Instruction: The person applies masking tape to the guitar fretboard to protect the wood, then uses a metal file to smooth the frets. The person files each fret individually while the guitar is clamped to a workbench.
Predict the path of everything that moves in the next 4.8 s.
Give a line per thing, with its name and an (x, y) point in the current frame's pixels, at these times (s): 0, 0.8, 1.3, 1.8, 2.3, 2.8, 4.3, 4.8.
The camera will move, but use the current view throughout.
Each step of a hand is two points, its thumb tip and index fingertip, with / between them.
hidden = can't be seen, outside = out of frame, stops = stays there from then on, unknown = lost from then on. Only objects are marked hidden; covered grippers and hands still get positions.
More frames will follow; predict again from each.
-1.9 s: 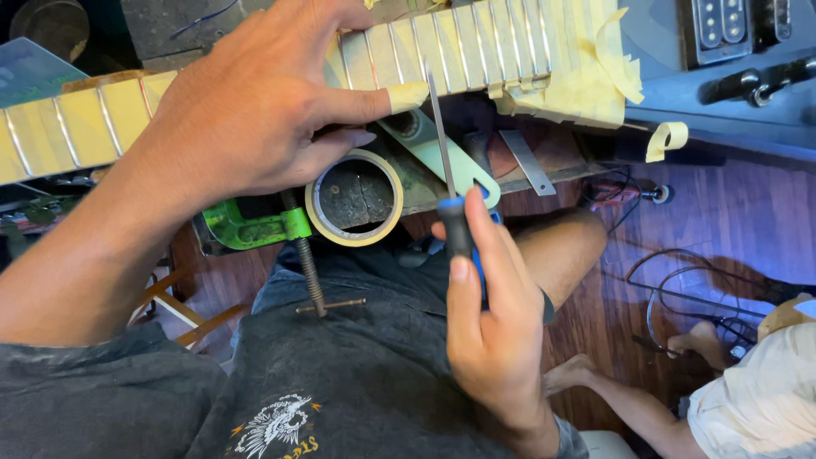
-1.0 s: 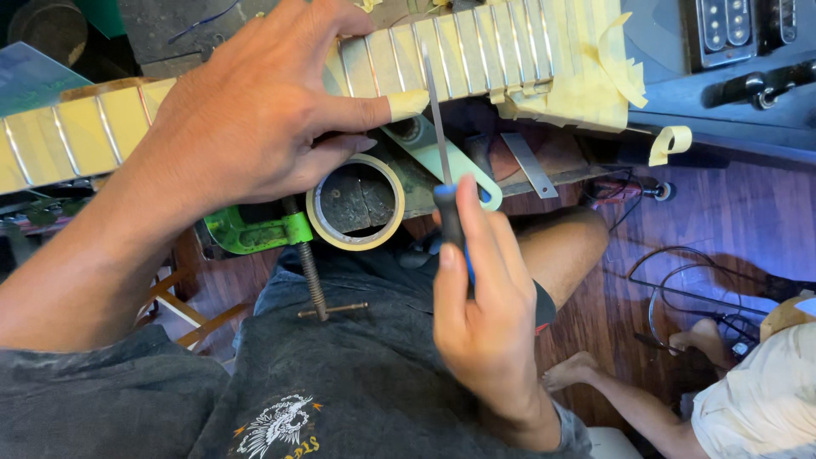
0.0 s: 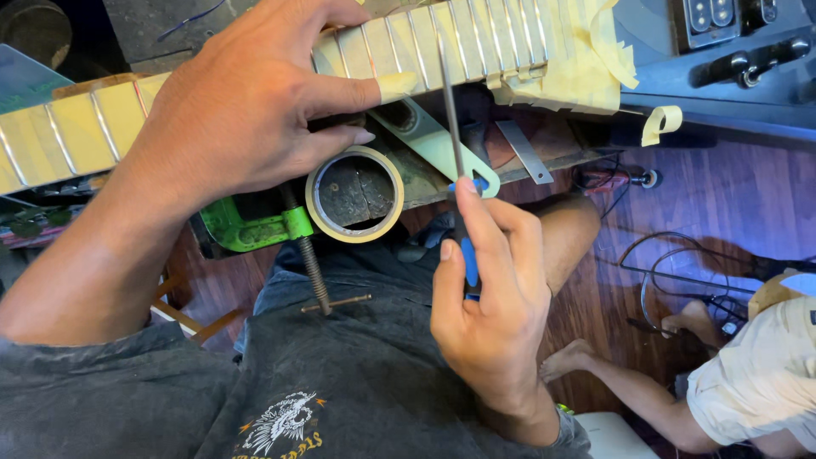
metal file with blue and black handle: (460, 170) (443, 170) (439, 183) (443, 192) (449, 199) (438, 180) (433, 135) (422, 121)
left hand: (358, 131)/(374, 106) (364, 121)/(383, 106) (366, 123)/(376, 109) (367, 120)/(379, 111) (369, 116)/(378, 107) (362, 121)/(377, 109) (368, 121)/(378, 102) (362, 125)/(364, 105)
right hand: (459, 239)/(469, 185) (445, 249)/(431, 187) (455, 259)/(437, 205) (455, 260)/(437, 202) (454, 273)/(450, 223) (443, 247)/(457, 189) (439, 227)/(432, 158) (436, 220)/(427, 141)

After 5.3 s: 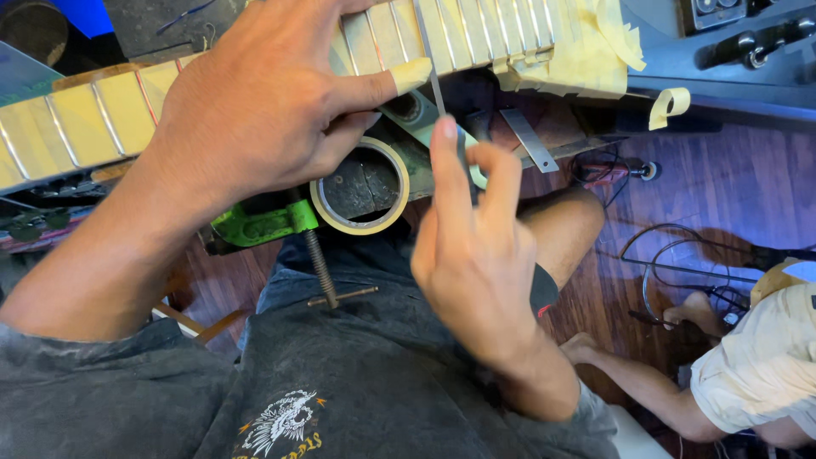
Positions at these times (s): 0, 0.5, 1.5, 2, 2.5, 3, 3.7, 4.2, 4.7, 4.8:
metal file with blue and black handle: (440, 107) (430, 56) (522, 67) (576, 145) (547, 158) (470, 159) (455, 135) (460, 146) (439, 80) (427, 44)
left hand: (372, 98)/(388, 88) (370, 105)/(380, 81) (367, 114)/(359, 47) (398, 130)/(398, 69) (405, 119)/(387, 33) (360, 112)/(381, 79) (367, 116)/(385, 74) (375, 114)/(379, 75) (371, 115)/(382, 66) (375, 114)/(383, 65)
right hand: (445, 197)/(443, 123) (437, 172)/(437, 87) (498, 154)/(537, 76) (545, 217)/(600, 162) (528, 235)/(576, 178) (493, 225)/(502, 163) (469, 201)/(474, 130) (476, 212)/(476, 141) (446, 171)/(449, 99) (438, 150)/(438, 72)

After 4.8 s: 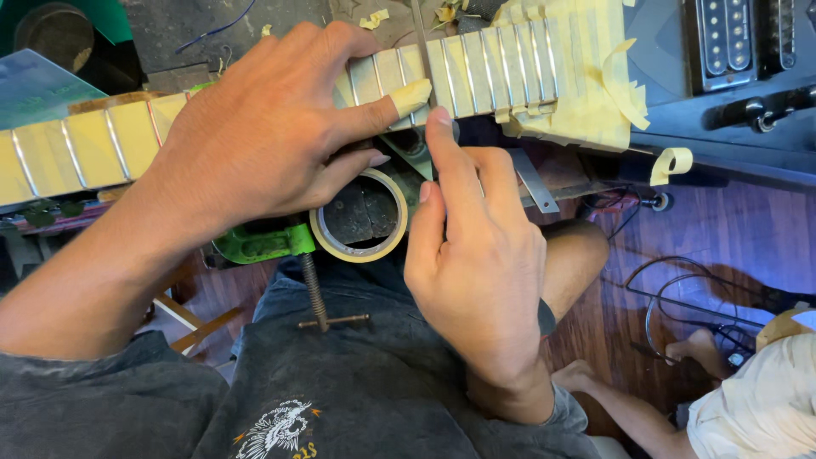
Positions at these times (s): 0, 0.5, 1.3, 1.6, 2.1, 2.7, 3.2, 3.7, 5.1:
metal file with blue and black handle: (432, 99) (453, 152) (439, 120) (446, 165) (435, 110) (459, 218) (462, 168) (444, 142) (458, 188)
left hand: (379, 155)/(389, 110) (372, 152)/(387, 111) (374, 153)/(392, 124) (379, 156)/(390, 128) (380, 154)/(393, 128) (375, 154)/(389, 129) (370, 153)/(376, 112) (369, 145)/(392, 124) (365, 146)/(387, 122)
right hand: (436, 198)/(441, 127) (465, 229)/(465, 162) (448, 204)/(455, 138) (445, 231)/(450, 177) (439, 207)/(444, 145) (465, 278)/(477, 221) (473, 236)/(487, 175) (454, 218)/(464, 155) (466, 253)/(480, 193)

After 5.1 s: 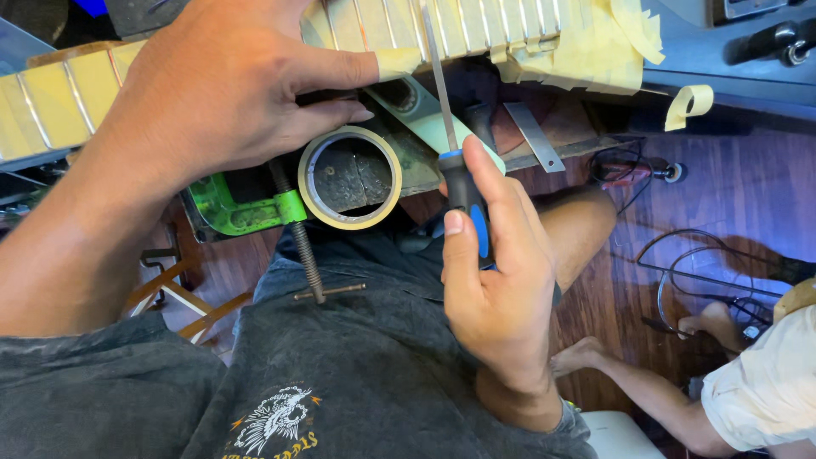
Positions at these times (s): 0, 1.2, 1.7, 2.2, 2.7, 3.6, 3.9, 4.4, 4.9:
metal file with blue and black handle: (451, 140) (451, 160) (447, 174) (439, 157) (445, 174) (425, 56) (444, 163) (433, 113) (413, 28)
left hand: (352, 105)/(375, 76) (351, 111)/(361, 73) (353, 96)/(375, 73) (365, 90)/(372, 71) (361, 98)/(371, 77) (364, 97)/(367, 64) (364, 106)/(361, 75) (363, 110)/(371, 58) (358, 109)/(364, 50)
right hand: (462, 211)/(475, 144) (458, 232)/(454, 176) (450, 245)/(462, 195) (442, 226)/(460, 168) (446, 243)/(454, 188) (437, 173)/(428, 84) (444, 226)/(446, 167) (435, 184)/(447, 110) (422, 159)/(430, 64)

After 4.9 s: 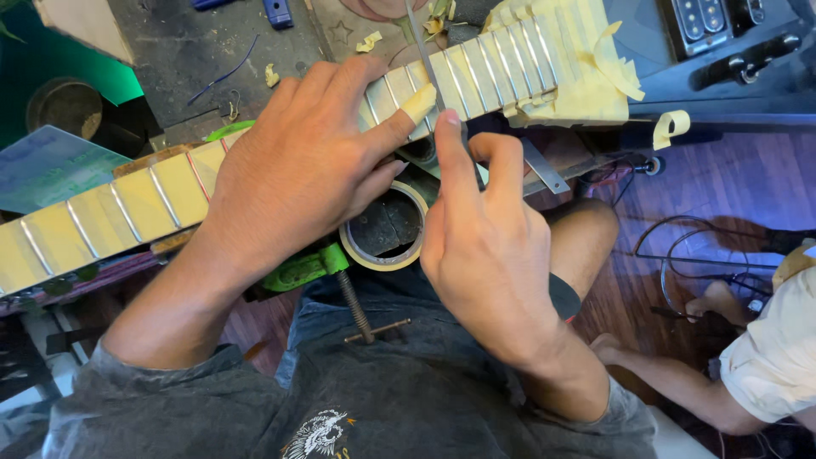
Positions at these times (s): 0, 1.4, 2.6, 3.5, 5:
metal file with blue and black handle: (440, 102) (513, 220) (490, 188) (498, 214) (479, 162)
left hand: (394, 169)/(398, 122) (380, 172)/(392, 137) (390, 171)/(417, 132) (390, 166)/(421, 129) (391, 163)/(406, 123)
right hand: (457, 205)/(458, 129) (530, 284)/(549, 230) (502, 249)/(505, 200) (507, 267)/(515, 222) (496, 240)/(482, 174)

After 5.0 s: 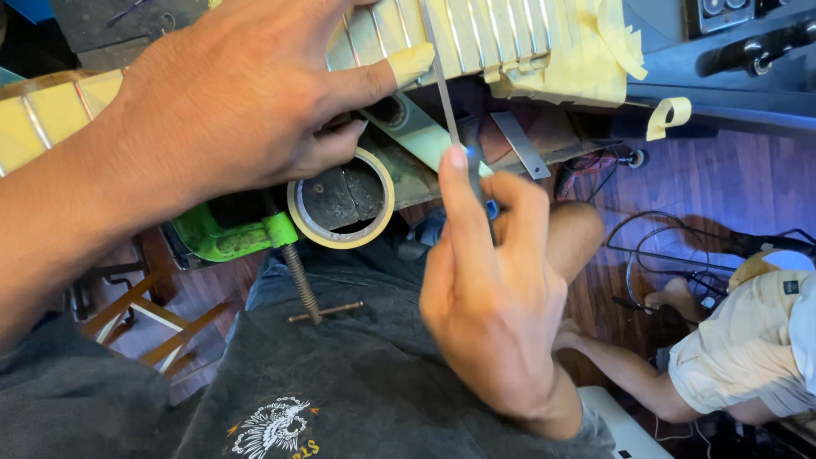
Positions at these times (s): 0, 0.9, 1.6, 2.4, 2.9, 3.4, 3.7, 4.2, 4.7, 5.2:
metal file with blue and black handle: (454, 136) (457, 158) (455, 154) (461, 168) (447, 134) (466, 185) (458, 160) (460, 170) (465, 191) (503, 160)
left hand: (354, 127)/(374, 81) (353, 128)/(373, 78) (358, 129)/(366, 80) (355, 125)/(374, 64) (356, 135)/(391, 103) (359, 128)/(382, 94) (363, 124)/(379, 88) (360, 125)/(386, 92) stops
right hand: (465, 228)/(454, 151) (454, 237)/(459, 166) (455, 242)/(450, 159) (458, 249)/(450, 171) (452, 220)/(439, 151) (485, 248)/(469, 197) (474, 237)/(458, 177) (486, 247)/(462, 193) (487, 251)/(467, 204) (505, 234)/(539, 174)

